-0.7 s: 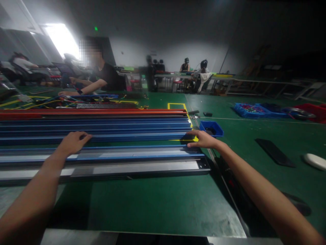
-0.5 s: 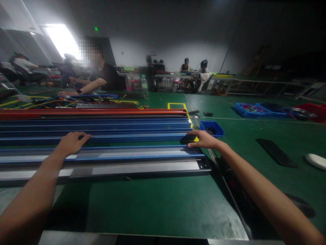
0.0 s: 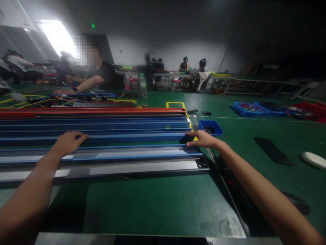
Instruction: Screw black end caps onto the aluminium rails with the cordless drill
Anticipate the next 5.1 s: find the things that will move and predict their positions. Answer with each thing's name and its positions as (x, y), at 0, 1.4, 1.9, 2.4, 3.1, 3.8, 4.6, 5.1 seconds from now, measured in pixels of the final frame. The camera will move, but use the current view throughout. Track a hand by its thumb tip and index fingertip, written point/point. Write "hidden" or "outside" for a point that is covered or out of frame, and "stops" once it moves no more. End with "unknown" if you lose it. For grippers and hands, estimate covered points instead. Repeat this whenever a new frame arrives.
blue aluminium rail: (99, 139) (97, 141) (97, 142) stops
left hand: (88, 134)/(85, 137) (87, 135)/(82, 138) (87, 135)/(80, 139) (87, 135)/(79, 141) unknown
right hand: (187, 145)/(183, 134) (187, 145)/(184, 139) (187, 145)/(185, 143) (186, 145)/(187, 145) (187, 140)/(189, 142) (182, 127)/(182, 121) (182, 128)/(183, 123) (183, 129)/(183, 127)

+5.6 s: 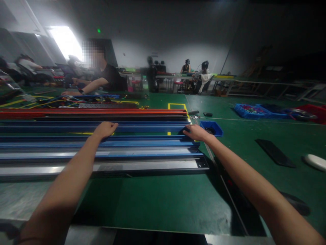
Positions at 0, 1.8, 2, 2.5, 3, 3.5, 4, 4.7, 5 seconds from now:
blue aluminium rail: (98, 127) (99, 133) (98, 132) (98, 133) (98, 133) (99, 133) (99, 133) (85, 134) (85, 134)
left hand: (119, 124)/(117, 129) (118, 128)/(112, 133) (118, 128)/(112, 133) (118, 128)/(111, 132) (118, 128)/(111, 132) (118, 128)/(110, 133) (118, 128)/(110, 133) (97, 135)/(98, 125) (76, 169)/(83, 161)
right hand: (183, 131)/(185, 131) (187, 136)/(188, 136) (187, 136)/(188, 136) (187, 136)/(189, 136) (187, 136)/(189, 137) (187, 136)/(189, 136) (187, 136)/(189, 136) (196, 140)/(193, 129) (202, 169)/(201, 160)

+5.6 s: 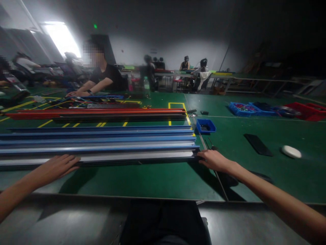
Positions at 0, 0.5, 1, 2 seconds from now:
black aluminium rail with silver inside: (98, 159) (103, 162) (108, 162) (108, 141)
left hand: (71, 165)/(78, 161) (59, 168)/(73, 167) (54, 171)/(68, 165) (61, 144)/(73, 144)
right hand: (201, 161)/(197, 158) (202, 161)/(203, 164) (208, 159)/(208, 162) (199, 140)/(197, 135)

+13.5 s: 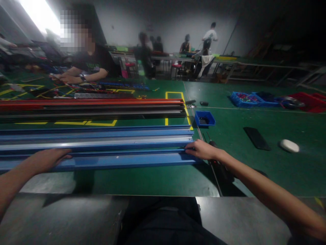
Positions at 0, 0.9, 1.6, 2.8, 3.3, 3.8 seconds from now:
blue aluminium rail: (96, 133) (91, 133) (95, 132) (93, 125) (94, 123) (94, 122)
left hand: (66, 156)/(69, 151) (86, 134)/(82, 135) (96, 130)/(93, 133) unknown
right hand: (187, 151)/(185, 154) (183, 128)/(182, 129) (181, 127)/(180, 130) (181, 123)/(178, 124) (178, 121)/(179, 123) (176, 120)/(178, 121)

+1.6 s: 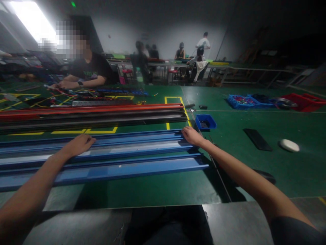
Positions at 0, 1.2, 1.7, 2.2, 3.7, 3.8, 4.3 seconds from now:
blue aluminium rail: (95, 140) (94, 133) (94, 131) (94, 130) (97, 128) stops
right hand: (183, 132)/(182, 134) (182, 128)/(180, 129) (180, 126)/(180, 127) (177, 124)/(179, 125) (177, 121)/(178, 122) (177, 121)/(178, 122) (178, 127)/(178, 121)

